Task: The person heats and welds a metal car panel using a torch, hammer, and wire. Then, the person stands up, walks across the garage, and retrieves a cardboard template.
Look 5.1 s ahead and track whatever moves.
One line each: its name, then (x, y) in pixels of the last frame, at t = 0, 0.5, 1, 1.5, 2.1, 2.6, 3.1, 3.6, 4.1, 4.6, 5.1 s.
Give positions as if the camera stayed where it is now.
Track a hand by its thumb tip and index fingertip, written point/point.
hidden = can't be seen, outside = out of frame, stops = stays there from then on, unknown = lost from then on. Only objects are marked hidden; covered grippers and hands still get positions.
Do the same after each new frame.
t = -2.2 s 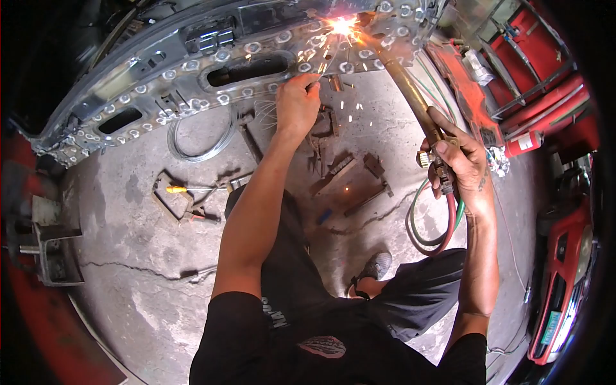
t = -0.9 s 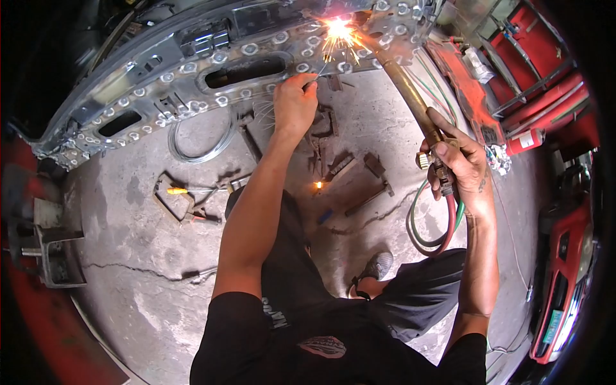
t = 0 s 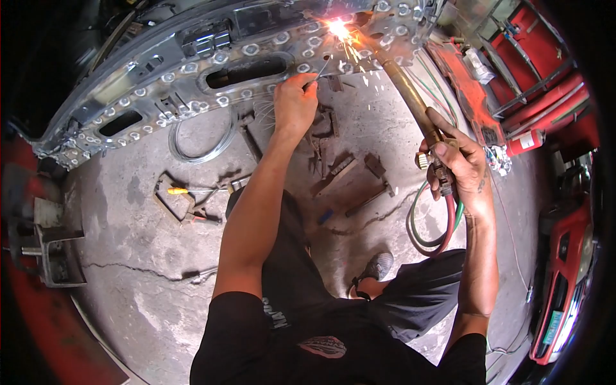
brass welding torch with hoses: (414, 101) (413, 101) (413, 100) (414, 100) (414, 101) (414, 101) (415, 101) (414, 100) (434, 170) (462, 188) (461, 178)
thin filler wire: (322, 69) (323, 69) (323, 70) (323, 69) (324, 70) (324, 68) (324, 68) (323, 68) (359, 134) (353, 224) (357, 236)
left hand: (314, 84)/(314, 77) (313, 84)/(313, 78) (315, 83)/(314, 76) (316, 83)/(315, 77) (315, 83)/(315, 76) (316, 83)/(315, 76) (316, 83)/(316, 75) (315, 82)/(315, 75) (341, 148)/(343, 144) (352, 219)/(353, 219) (331, 197)/(328, 187)
right hand: (440, 144)/(431, 118) (439, 143)/(431, 118) (440, 143)/(431, 118) (438, 142)/(431, 117) (439, 144)/(430, 117) (439, 143)/(431, 118) (440, 145)/(430, 120) (440, 145)/(431, 120) (454, 210)/(449, 189) (470, 203)/(464, 198) (469, 192)/(463, 189)

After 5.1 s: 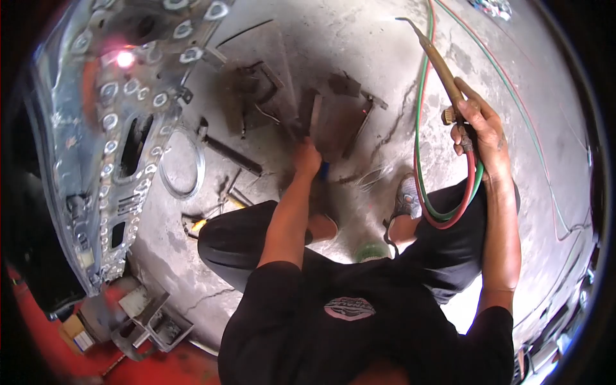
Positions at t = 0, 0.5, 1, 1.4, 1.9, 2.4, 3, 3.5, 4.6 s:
brass welding torch with hoses: (443, 74) (450, 79) (436, 79) (424, 68) (433, 71) (435, 67) (438, 61) (449, 67) (480, 95)
flat metal file: (314, 120) (223, 105) (169, 96) (174, 89) (165, 87) (154, 78) (164, 111) (196, 138) (309, 125)
left hand: (317, 151)/(309, 142) (217, 154)/(208, 154) (172, 141)/(170, 142) (172, 118)/(176, 117) (164, 133)/(176, 139) (154, 123)/(165, 130) (166, 138)/(172, 141) (204, 165)/(205, 170) (314, 149)/(309, 135)
right hand: (463, 100)/(456, 87) (468, 101)/(456, 82) (459, 108)/(450, 86) (452, 105)/(444, 81) (461, 111)/(452, 86) (460, 110)/(452, 83) (458, 111)/(453, 80) (461, 112)/(461, 81) (486, 115)/(482, 89)

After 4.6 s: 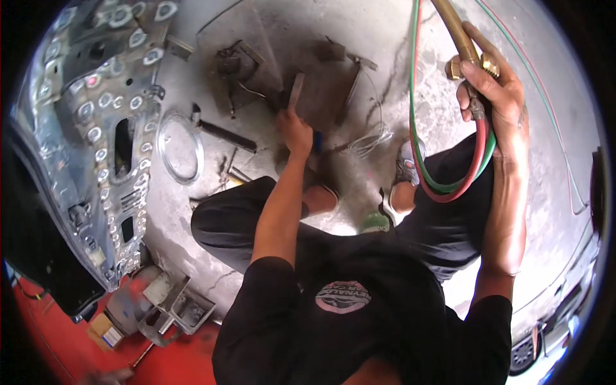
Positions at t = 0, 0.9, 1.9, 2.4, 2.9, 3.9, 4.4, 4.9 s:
brass welding torch with hoses: (459, 37) (472, 33) (485, 15) (471, 17) (500, 27) (500, 35) (474, 18) (437, 0)
small body hammer: (350, 90) (350, 90) (350, 90) (350, 90) (350, 90) (350, 90) (364, 60) (358, 46)
blue lighter: (318, 142) (318, 142) hidden hidden hidden (348, 107) (352, 72) (344, 55)
left hand: (301, 120)/(293, 106) (352, 162)/(354, 152) (326, 147)/(316, 136) (331, 143)/(319, 134) (339, 134)/(328, 125) (349, 115)/(342, 106) (346, 75)/(344, 67) (334, 57)/(337, 51)
right hand: (467, 61)/(463, 31) (484, 69)/(484, 50) (481, 83)/(490, 42) (468, 99)/(477, 47) (489, 93)/(504, 47) (527, 82)/(508, 68) (509, 52)/(490, 49) (461, 17)/(456, 27)

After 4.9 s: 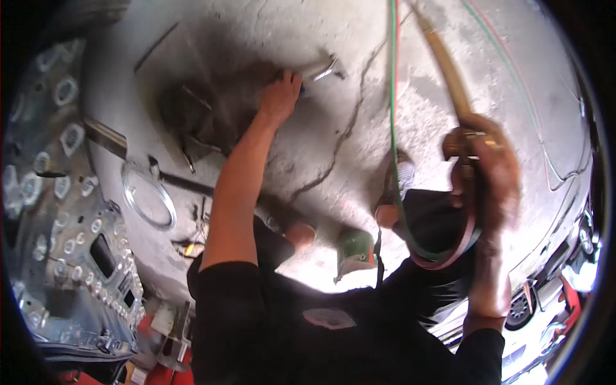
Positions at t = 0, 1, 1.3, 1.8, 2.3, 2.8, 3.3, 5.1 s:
brass welding torch with hoses: (449, 79) hidden hidden outside outside outside outside (202, 316)
small body hammer: (318, 75) hidden hidden outside outside outside outside (194, 322)
metal dolly block: (285, 80) outside hidden outside outside outside outside (206, 321)
blue lighter: (301, 89) outside outside outside outside outside outside hidden
left hand: (289, 93)/(293, 84) outside unknown

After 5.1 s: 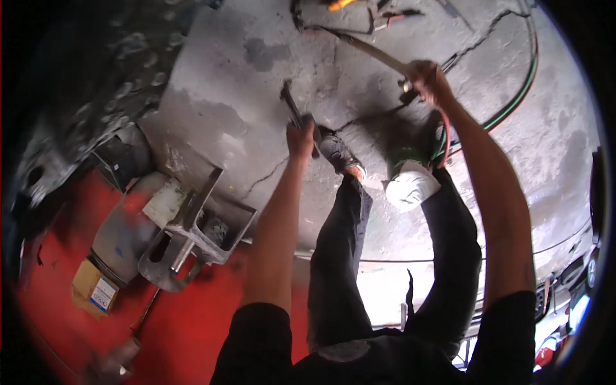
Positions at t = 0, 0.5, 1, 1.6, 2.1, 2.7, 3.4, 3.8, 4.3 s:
brass welding torch with hoses: (380, 56) (383, 50) (360, 42) stops
small body hammer: (296, 116) (298, 74) (299, 63) stops
metal dolly block: (312, 130) (307, 72) (308, 57) (308, 57) (308, 57) (308, 57) hidden hidden hidden
left hand: (312, 122)/(312, 126) (308, 71)/(287, 73) (317, 222)/(310, 212) (375, 316)/(377, 298) (379, 305)/(381, 299) (490, 312)/(492, 300) (532, 248)/(529, 233) (579, 178)/(574, 168) unknown
right hand: (405, 71)/(407, 75) (368, 36)/(368, 30) (479, 204)/(484, 192) (475, 311)/(478, 300) (500, 323)/(504, 311) (564, 271)/(567, 263) unknown

